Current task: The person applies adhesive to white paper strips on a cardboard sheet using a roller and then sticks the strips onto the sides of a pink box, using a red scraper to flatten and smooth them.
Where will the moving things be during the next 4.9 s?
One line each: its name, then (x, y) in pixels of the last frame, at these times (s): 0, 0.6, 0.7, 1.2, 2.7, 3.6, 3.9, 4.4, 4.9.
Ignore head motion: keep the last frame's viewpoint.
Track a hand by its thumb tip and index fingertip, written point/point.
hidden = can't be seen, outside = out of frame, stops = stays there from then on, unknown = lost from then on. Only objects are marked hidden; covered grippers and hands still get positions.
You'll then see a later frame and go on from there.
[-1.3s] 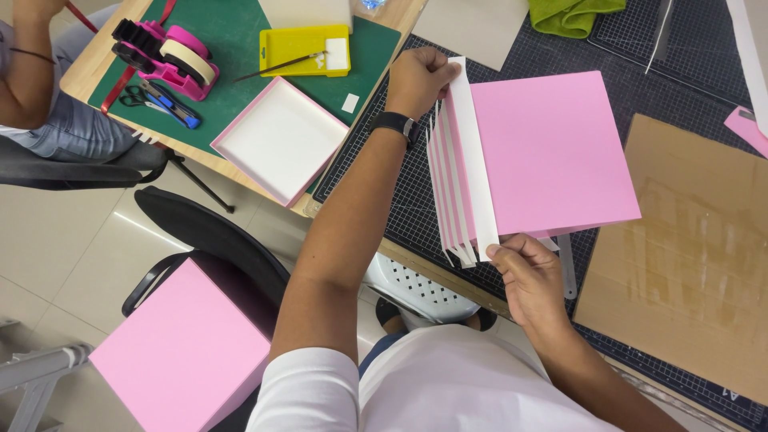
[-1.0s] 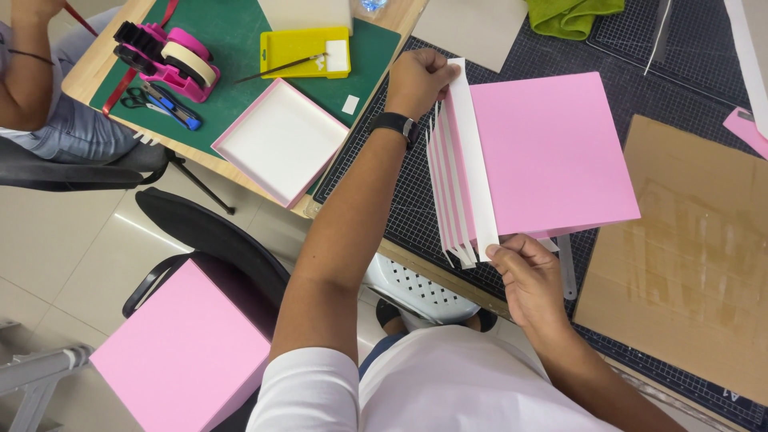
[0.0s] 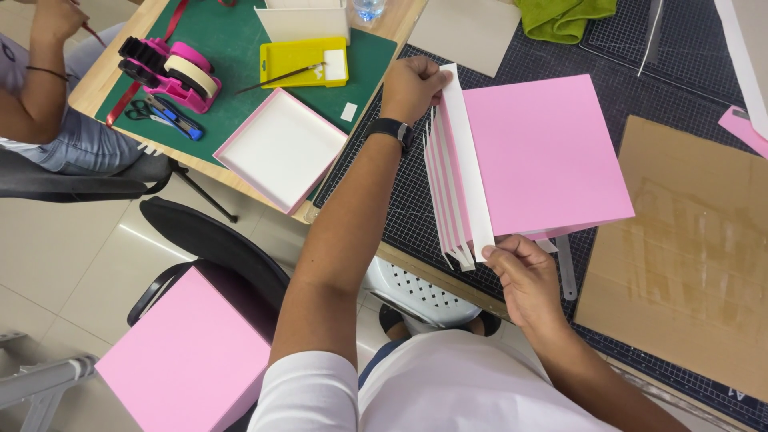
white paper strip: (467, 163) (467, 164) (468, 165) (468, 164) (467, 164) (487, 161) (489, 155) (443, 156) (481, 172)
left hand: (449, 72)/(439, 87) (440, 84)/(472, 60) (450, 124)/(493, 110) (451, 171)/(488, 162) (418, 107)/(475, 94) (474, 230)/(517, 231) (457, 240)/(517, 244) (427, 195)/(438, 180) (468, 219)/(500, 199)
right hand: (488, 252)/(494, 261) (489, 253)/(491, 257) (489, 253)/(492, 257) (487, 251)/(490, 257) (507, 290)/(499, 280) (574, 227)/(582, 222) (736, 268)/(745, 257) outside outside

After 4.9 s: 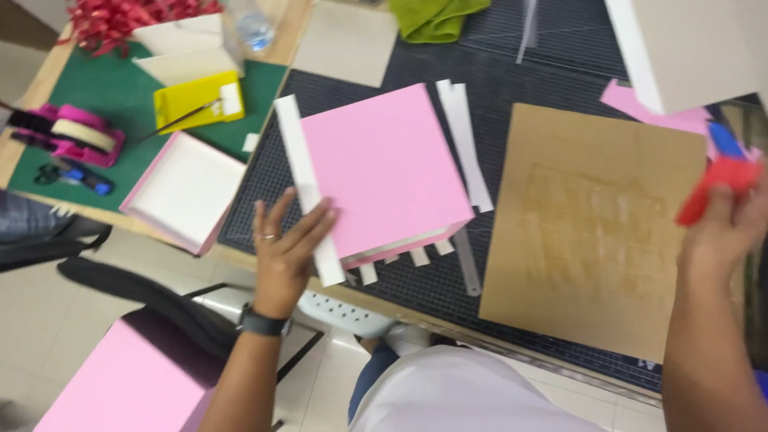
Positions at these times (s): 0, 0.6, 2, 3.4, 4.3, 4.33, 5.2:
white paper strip: (308, 188) (291, 185) stops
red plastic scraper: (716, 188) (238, 145) (275, 140) (235, 120) (258, 256) (256, 256) (251, 200)
left hand: (312, 234)/(332, 212) (303, 238)/(312, 215) (305, 233)/(314, 215) (288, 227)/(305, 211) (300, 192)/(316, 171) (300, 192)/(316, 171) (280, 175)/(284, 149)
right hand: (712, 197)/(747, 170) (308, 138)/(277, 115) (338, 132)/(315, 107) (304, 106)/(276, 74) (337, 244)/(307, 227) (337, 242)/(307, 225) (328, 188)/(303, 176)

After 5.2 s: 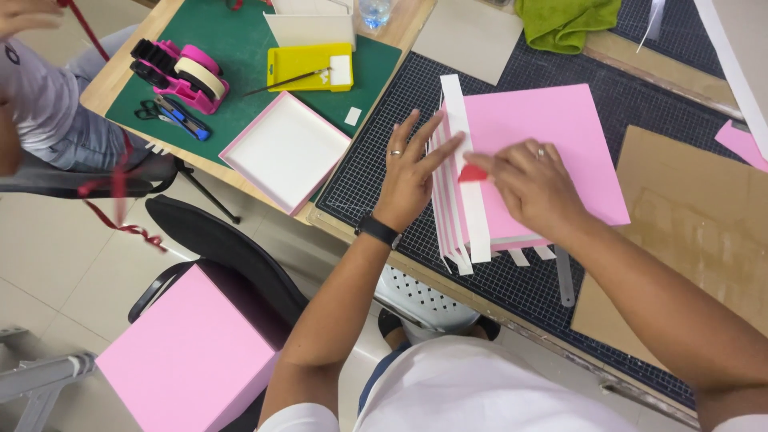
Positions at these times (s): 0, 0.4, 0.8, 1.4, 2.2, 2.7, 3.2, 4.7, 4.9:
red plastic scraper: (473, 173) (452, 83) (459, 104) (453, 82) (458, 98) (478, 132) (481, 128) (497, 234) (497, 225)
left hand: (431, 158)/(456, 132) (429, 192)/(466, 181) (448, 198)/(474, 190) (445, 195)/(473, 188) (445, 193)/(472, 188) (454, 198)/(474, 188) (454, 196)/(475, 184) (454, 176)/(479, 166) (455, 177)/(479, 165)
right hand: (494, 178)/(471, 162) (474, 85)/(448, 68) (480, 111)/(456, 88) (469, 86)/(453, 51) (479, 106)/(456, 79) (493, 138)/(478, 117) (499, 141)/(484, 123) (529, 233)/(501, 222) (530, 231)/(501, 217)

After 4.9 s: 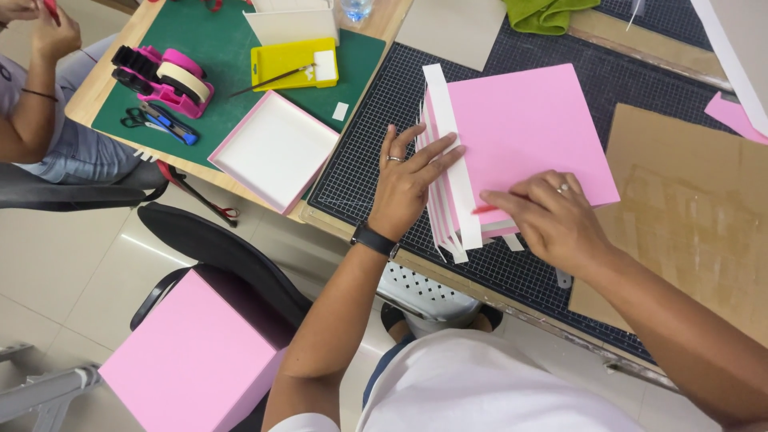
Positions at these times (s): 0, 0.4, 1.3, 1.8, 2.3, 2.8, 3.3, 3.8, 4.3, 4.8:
red plastic scraper: (485, 209) (463, 214) (431, 69) (436, 65) (451, 141) (466, 213) (441, 89) (444, 65) (443, 76) (452, 80)
left hand: (440, 163)/(464, 149) (440, 164)/(464, 150) (438, 202)/(461, 192) (436, 199)/(463, 193) (412, 176)/(432, 148) (432, 173)/(457, 150) (436, 202)/(466, 192) stops
right hand: (518, 212)/(488, 200) (495, 215)/(461, 205) (452, 64)/(425, 43) (459, 67)/(427, 44) (470, 146)/(449, 124) (492, 216)/(464, 199) (459, 94)/(436, 71) (458, 70)/(442, 35) (460, 79)/(435, 55) (476, 82)/(448, 66)

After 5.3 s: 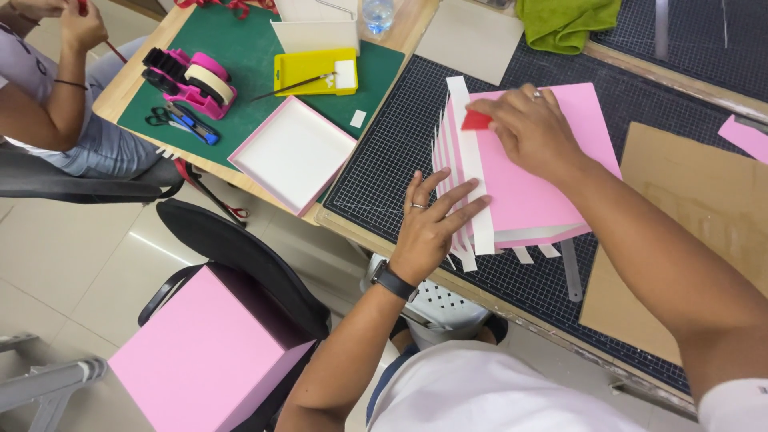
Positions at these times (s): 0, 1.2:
red plastic scraper: (476, 120) (684, 232)
left hand: (462, 211)/(486, 200) (509, 212)/(544, 183)
right hand: (489, 118)/(473, 103) (678, 239)/(697, 219)

